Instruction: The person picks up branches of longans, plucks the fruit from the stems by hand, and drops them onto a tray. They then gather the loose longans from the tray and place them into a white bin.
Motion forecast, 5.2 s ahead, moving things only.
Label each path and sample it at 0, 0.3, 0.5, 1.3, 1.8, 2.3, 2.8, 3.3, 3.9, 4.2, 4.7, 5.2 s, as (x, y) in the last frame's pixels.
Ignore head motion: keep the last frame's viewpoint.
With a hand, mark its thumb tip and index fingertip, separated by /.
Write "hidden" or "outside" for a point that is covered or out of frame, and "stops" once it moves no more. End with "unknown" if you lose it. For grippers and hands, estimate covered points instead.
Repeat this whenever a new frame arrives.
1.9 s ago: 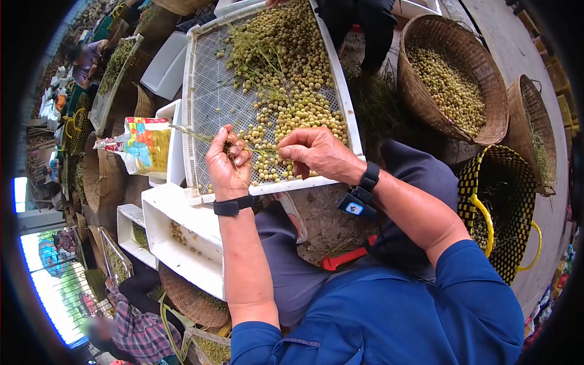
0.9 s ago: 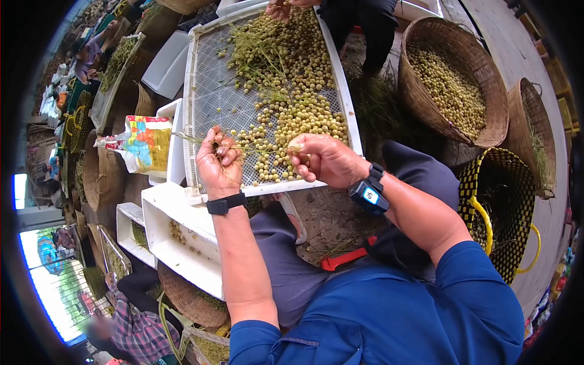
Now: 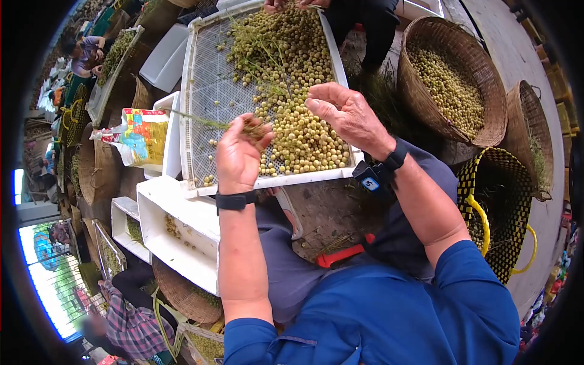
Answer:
bunch of stripped longan stems: (228, 126) (270, 101) (346, 60) hidden hidden hidden hidden hidden hidden hidden hidden hidden
forked longan branch with dark stalk: (274, 64) (274, 64) (274, 64) (254, 56) (221, 80) (258, 99) (278, 105) (265, 102) (260, 101) (276, 101) hidden hidden
left hand: (236, 120)/(249, 116) (286, 114)/(308, 111) (226, 113)/(241, 104) (183, 125)/(194, 112) (246, 119)/(229, 103) (268, 111)/(263, 106) (257, 114)/(261, 112) (265, 115)/(270, 109) (283, 117)/(291, 113) (297, 123)/(299, 126) (275, 127)/(283, 128) (299, 129)/(299, 119)
right hand: (310, 107)/(310, 94) (313, 126)/(307, 115) (372, 93)/(370, 84) (296, 92)/(295, 91) (337, 68)/(331, 73) (315, 108)/(321, 100) (305, 117)/(312, 87) (286, 122)/(285, 124) (282, 108)/(282, 111) (297, 115)/(302, 115) (277, 144)/(278, 124) (313, 131)/(315, 129)

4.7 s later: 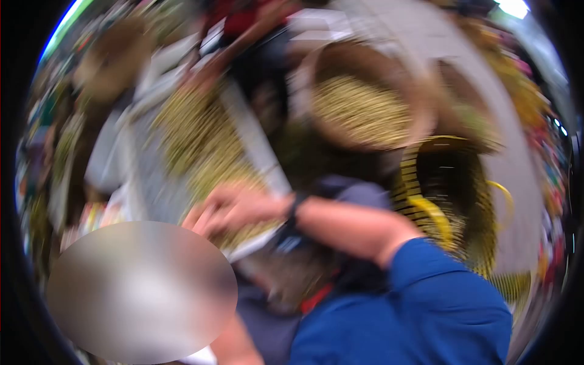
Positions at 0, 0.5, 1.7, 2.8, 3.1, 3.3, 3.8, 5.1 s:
left hand: (206, 212)/(214, 211) (228, 207)/(227, 197) (206, 187)/(214, 186) (211, 218)/(210, 190) (208, 205)/(204, 191) (192, 193)/(199, 198) (194, 203)/(196, 202) (205, 177)/(209, 174)
right hand: (212, 226)/(210, 208) (239, 206)/(239, 204) (235, 210)/(247, 217) (240, 195)/(239, 198) (247, 182)/(243, 189) (249, 180)/(238, 191) (234, 200)/(230, 204) (264, 169)/(261, 165)

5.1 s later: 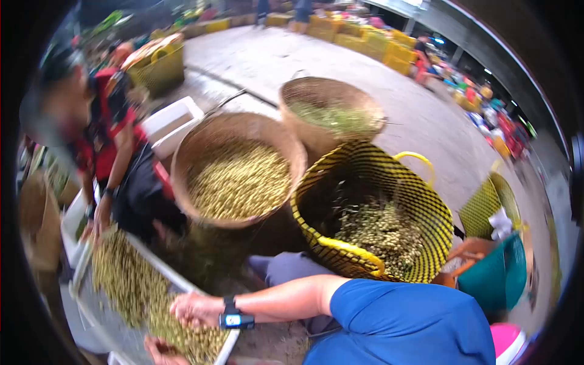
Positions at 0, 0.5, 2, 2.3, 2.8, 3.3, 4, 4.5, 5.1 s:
forked longan branch with dark stalk: hidden (153, 360) outside outside hidden hidden outside outside outside
left hand: (149, 335)/(150, 332) (149, 349)/(150, 347) (149, 355)/(150, 352) (152, 357)/(154, 355) outside/(145, 364) outside outside/(150, 364) outside outside
right hand: (175, 314)/(173, 310) (179, 337)/(186, 346) (177, 356)/(173, 349) (181, 361)/(184, 357) (184, 357)/(189, 354) outside (169, 350)/(172, 352) (175, 353)/(180, 362) (173, 357)/(175, 357)

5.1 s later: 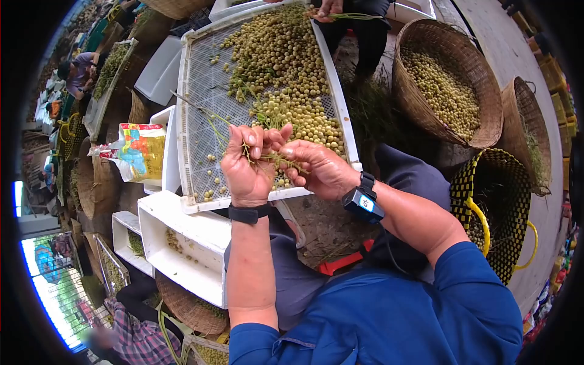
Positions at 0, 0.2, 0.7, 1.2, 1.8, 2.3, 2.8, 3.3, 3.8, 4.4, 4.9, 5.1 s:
forked longan branch with dark stalk: (234, 137) (234, 135) (246, 132) (197, 147) (159, 160) (158, 159) (159, 160) (158, 155) (261, 137) (214, 128) (219, 131) (198, 136)
long-stalked longan branch: hidden hidden hidden hidden hidden hidden hidden (296, 91) (278, 115) (231, 130) (236, 129) (212, 135)
left hand: (229, 125)/(250, 145) (232, 124)/(251, 144) (247, 129)/(270, 152) (188, 137)/(209, 144) (161, 150)/(170, 140) (162, 147)/(171, 138) (162, 152)/(170, 144) (166, 146)/(174, 137) (288, 139)/(288, 135) (229, 123)/(238, 126) (238, 123)/(245, 126) (209, 128)/(214, 131)
right hand: (287, 148)/(283, 151) (296, 140)/(292, 141) (283, 158)/(277, 170) (298, 126)/(296, 136) (274, 160)/(272, 158) (274, 153)/(278, 153) (269, 163)/(267, 162) (302, 77)/(298, 82) (287, 119)/(290, 123) (308, 138)/(304, 134) (289, 166)/(292, 158) (282, 186)/(281, 180)

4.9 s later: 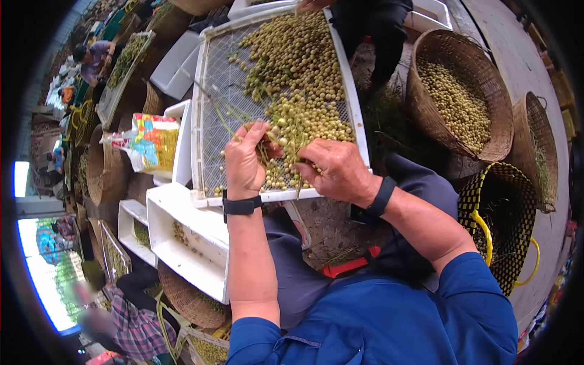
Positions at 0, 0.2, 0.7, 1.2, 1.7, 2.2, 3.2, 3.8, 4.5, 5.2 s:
forked longan branch with dark stalk: (236, 128) (214, 132) (150, 171) (230, 140) (237, 126) (220, 128) (216, 129) (211, 132) (215, 128) (176, 153)
long-stalked longan branch: (253, 128) (229, 132) (160, 170) (241, 141) (253, 130) (236, 129) (228, 130) (223, 128) (230, 128) (185, 150)
left hand: (256, 121)/(262, 125) (226, 125)/(231, 128) (161, 163)/(169, 160) (246, 143)/(254, 148) (260, 124)/(268, 127) (244, 122)/(251, 127) (231, 122)/(238, 123) (229, 122)/(236, 120) (229, 122)/(237, 118) (176, 142)/(183, 135)
right hand: (302, 167)/(306, 160) (294, 186)/(295, 180) (260, 208)/(245, 191) (275, 161)/(270, 137) (314, 127)/(307, 126) (294, 163)/(298, 171) (296, 151)/(285, 173) (302, 146)/(296, 155) (294, 150)/(291, 167) (315, 130)/(314, 132)

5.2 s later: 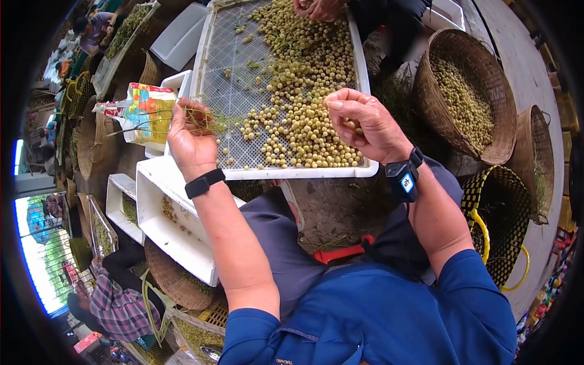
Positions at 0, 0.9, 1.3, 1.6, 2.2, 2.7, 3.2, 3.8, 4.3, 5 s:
forked longan branch with dark stalk: (173, 119) (154, 131) (273, 113) (377, 113) hidden hidden hidden hidden hidden hidden
long-stalked longan branch: (183, 116) (163, 128) (279, 107) (380, 106) hidden hidden hidden hidden hidden hidden
small green longan sprig: hidden hidden hidden hidden hidden (297, 103) (310, 111) (313, 110) (306, 114) (265, 87)
left hand: (174, 106)/(183, 99) (148, 121)/(158, 110) (298, 105)/(298, 108) (381, 139)/(365, 124) (203, 94)/(217, 87) (184, 97)/(195, 88) (296, 116)/(297, 105) (303, 93)/(307, 100) (297, 98)/(295, 99) (278, 90)/(278, 92)
right hand: (335, 103)/(333, 105) (327, 106)/(325, 110) (343, 84)/(336, 86) (374, 90)/(372, 87) (315, 104)/(319, 104) (303, 103)/(304, 103) (329, 112)/(333, 120) (327, 117)/(320, 117) (321, 114)/(317, 118) (313, 121)/(312, 128)

